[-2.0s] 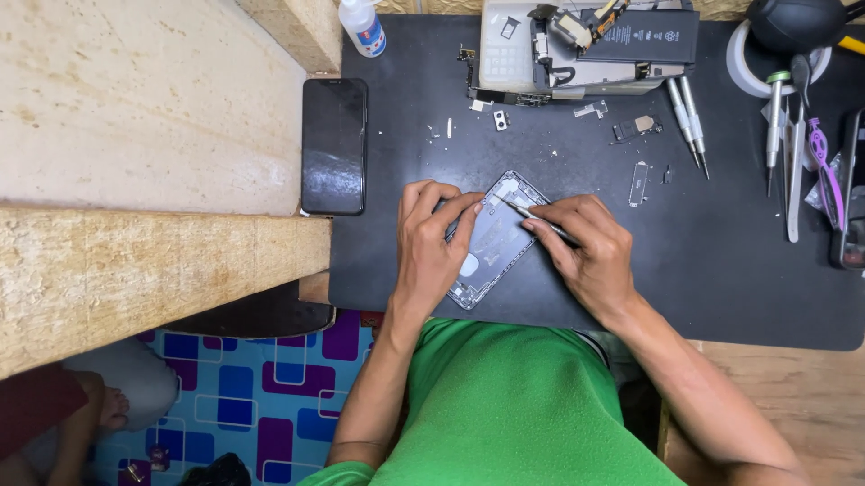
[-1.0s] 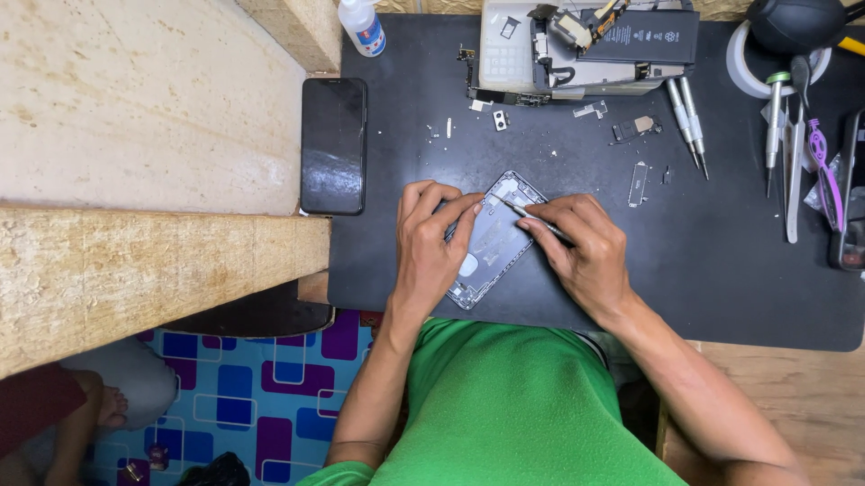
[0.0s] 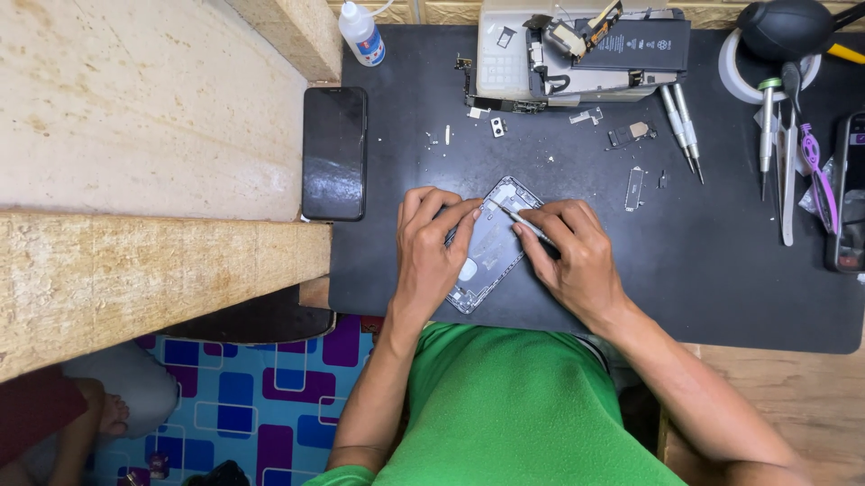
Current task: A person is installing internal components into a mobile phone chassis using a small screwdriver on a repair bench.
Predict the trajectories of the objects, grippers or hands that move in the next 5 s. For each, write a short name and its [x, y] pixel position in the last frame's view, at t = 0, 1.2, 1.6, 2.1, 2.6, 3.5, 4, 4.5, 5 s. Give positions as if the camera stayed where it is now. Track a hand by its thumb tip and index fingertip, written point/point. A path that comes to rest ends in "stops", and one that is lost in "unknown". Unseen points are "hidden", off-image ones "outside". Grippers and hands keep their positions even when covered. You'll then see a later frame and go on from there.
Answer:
silver screwdriver with red cap: [528, 227] [532, 225] [530, 225] [528, 225] [529, 225] [570, 220] [569, 218] [567, 220] [572, 205]
left hand: [476, 210]/[483, 202] [475, 211]/[481, 204] [475, 211]/[482, 203] [475, 211]/[482, 203] [474, 211]/[483, 203] [507, 227]/[497, 203] [505, 220]/[503, 203] [495, 219]/[495, 201] [507, 252]/[495, 199]
right hand: [520, 223]/[521, 214] [521, 218]/[528, 211] [519, 216]/[531, 220] [516, 217]/[530, 226] [515, 223]/[530, 222] [550, 209]/[560, 211] [552, 208]/[561, 211] [547, 210]/[557, 210] [564, 199]/[565, 200]

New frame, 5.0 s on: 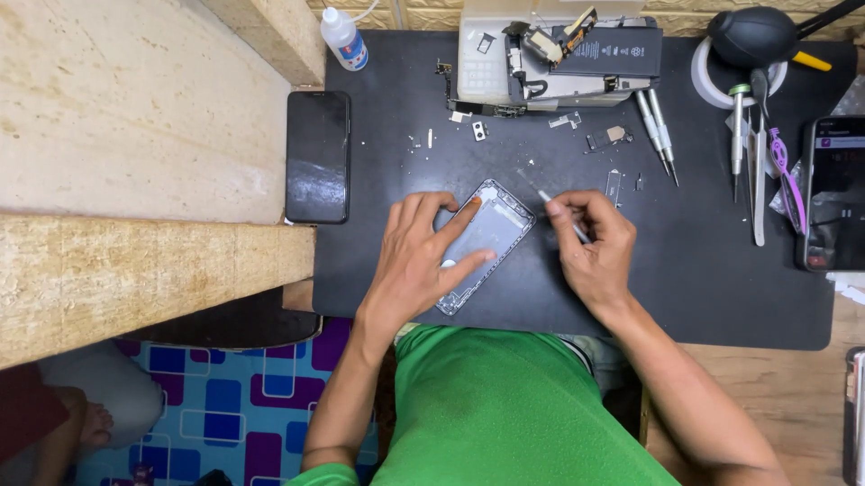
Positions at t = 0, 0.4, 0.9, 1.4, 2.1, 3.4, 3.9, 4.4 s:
gray phone chassis: [476, 247] [477, 251] [492, 254] [507, 245] [515, 253] stops
silver screwdriver with red cap: [557, 209] [630, 189] [576, 222] [583, 213] [721, 178] [681, 167] [675, 151] [675, 152]
left hand: [493, 255]/[481, 203] [472, 306]/[454, 235] [497, 306]/[471, 252] [534, 324]/[486, 251] [497, 335]/[486, 260] [509, 323]/[485, 267] [510, 325]/[488, 268] [513, 330]/[487, 258]
right hand: [549, 203]/[550, 204] [631, 188]/[613, 181] [551, 237]/[557, 221] [562, 221]/[566, 203] [714, 184]/[716, 178] [686, 202]/[689, 169] [689, 213]/[688, 188] [700, 163]/[707, 132]

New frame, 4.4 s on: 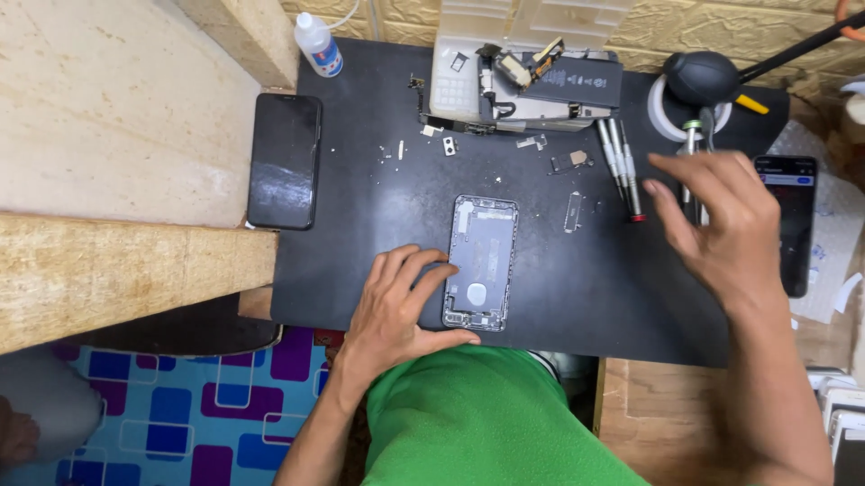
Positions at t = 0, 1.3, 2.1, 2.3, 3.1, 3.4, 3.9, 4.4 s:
black flex cable assembly: [526, 69] [525, 185] [514, 221] [507, 236] [497, 227] [485, 237] [482, 225] [480, 222]
left hand: [478, 342]/[456, 270] [480, 277]/[464, 216] [504, 233]/[507, 230] [493, 252]/[497, 254] [477, 243]/[480, 240] [471, 259]/[475, 248] [467, 249]/[472, 241] [463, 244]/[470, 239]
right hand: [654, 188]/[660, 160] [543, 177]/[546, 179] [535, 208]/[529, 205] [533, 218]/[532, 227] [536, 220]/[530, 219] [522, 230]/[518, 235] [511, 223]/[510, 224] [510, 223]/[508, 223]

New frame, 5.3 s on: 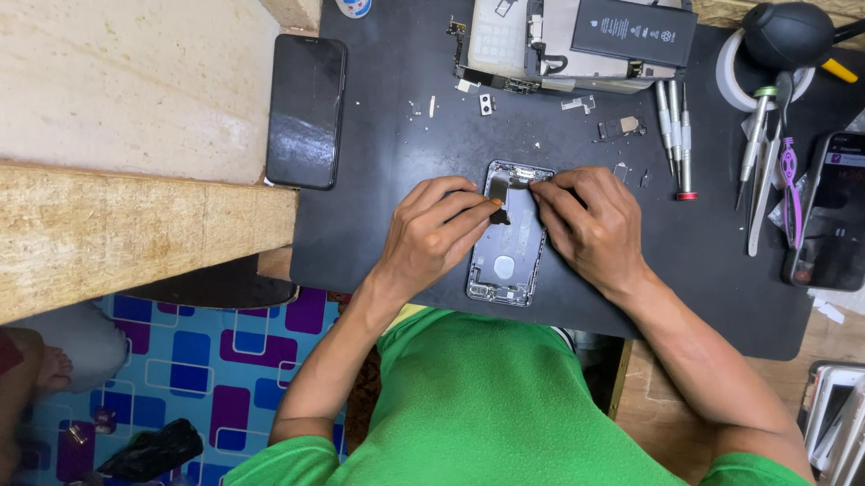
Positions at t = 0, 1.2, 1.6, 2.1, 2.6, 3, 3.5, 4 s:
right hand: [542, 190]/[536, 185] [546, 194]/[554, 185] [546, 188]/[548, 185] [545, 188]/[546, 187] [542, 188]/[543, 187] [543, 187]/[543, 183] [540, 188]/[542, 180] [538, 188]/[538, 186]

